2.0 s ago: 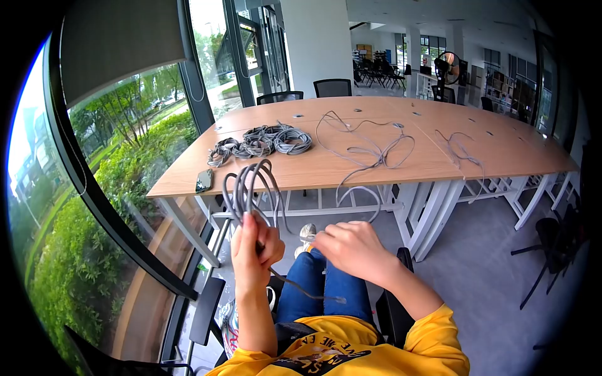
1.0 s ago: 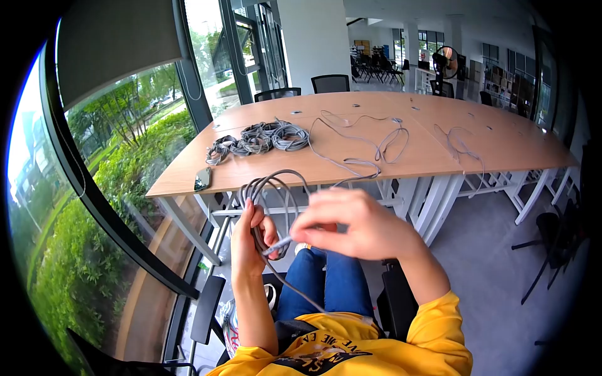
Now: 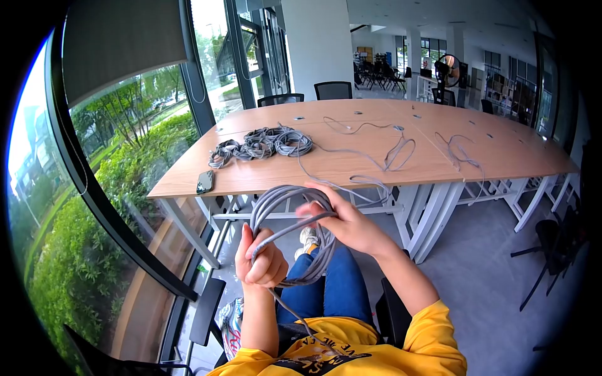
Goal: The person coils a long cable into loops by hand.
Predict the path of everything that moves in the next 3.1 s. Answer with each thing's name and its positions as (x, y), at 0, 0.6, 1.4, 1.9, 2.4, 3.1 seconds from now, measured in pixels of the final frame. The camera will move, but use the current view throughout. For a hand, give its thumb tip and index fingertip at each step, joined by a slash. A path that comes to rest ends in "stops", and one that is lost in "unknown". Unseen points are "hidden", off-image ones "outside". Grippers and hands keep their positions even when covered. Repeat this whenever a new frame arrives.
long gray cable: (293, 229) (301, 220) (309, 223) (310, 229) (312, 236) (312, 238)
left hand: (243, 224)/(247, 254) (265, 226)/(282, 220) (274, 216)/(291, 235) (275, 221)/(293, 241) (270, 226)/(297, 246) (275, 234)/(300, 244)
right hand: (313, 213)/(307, 191) (324, 204)/(317, 205) (333, 191)/(326, 220) (332, 201)/(330, 231) (335, 209)/(320, 238) (340, 215)/(332, 251)

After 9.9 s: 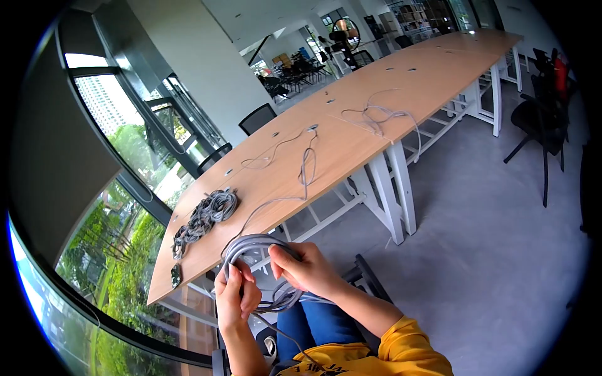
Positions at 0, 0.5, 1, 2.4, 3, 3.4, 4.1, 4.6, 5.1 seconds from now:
long gray cable: (262, 266) (297, 245) (284, 255) (203, 315) (200, 319) (188, 311) (150, 319) (166, 312) (166, 315)
right hand: (272, 248)/(281, 276) (310, 231)/(312, 258) (296, 239)/(301, 267) (202, 287)/(224, 303) (211, 294)/(222, 303) (222, 303)/(224, 309) (201, 288)/(203, 284) (216, 319)/(216, 313) (226, 317)/(232, 312)

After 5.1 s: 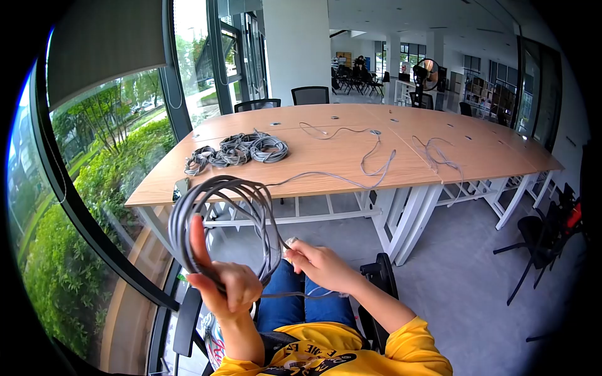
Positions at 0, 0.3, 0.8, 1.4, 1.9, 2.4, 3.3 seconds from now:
long gray cable: (226, 228) (199, 232) (209, 224) (223, 218) (252, 214) (278, 226) (294, 238)
left hand: (178, 277)/(192, 216) (146, 264)/(155, 213) (181, 265)/(196, 213) (209, 248)/(226, 227) (273, 223)/(281, 233) (242, 215)/(250, 232) (254, 234)/(275, 254)
right hand: (290, 257)/(293, 254) (306, 249)/(309, 249) (306, 250)/(313, 249) (311, 264)/(310, 257) (306, 273)/(303, 266) (322, 247)/(325, 243) (304, 236)/(323, 195)

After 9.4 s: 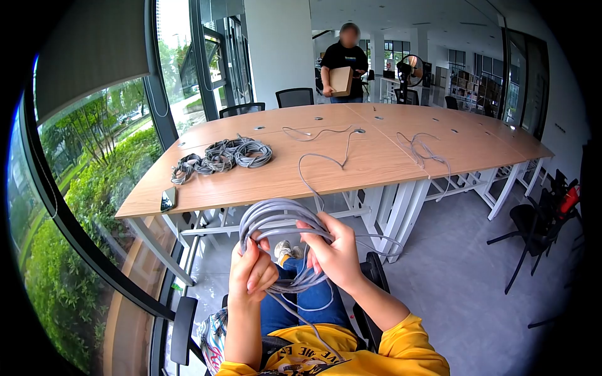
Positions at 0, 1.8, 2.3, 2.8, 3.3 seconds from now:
long gray cable: (285, 241) (288, 239) (290, 244) (289, 242) (275, 198)
right hand: (304, 234)/(301, 232) (305, 239)/(310, 198) (305, 243)/(317, 189) (301, 226)/(299, 228) (282, 180)/(283, 191)

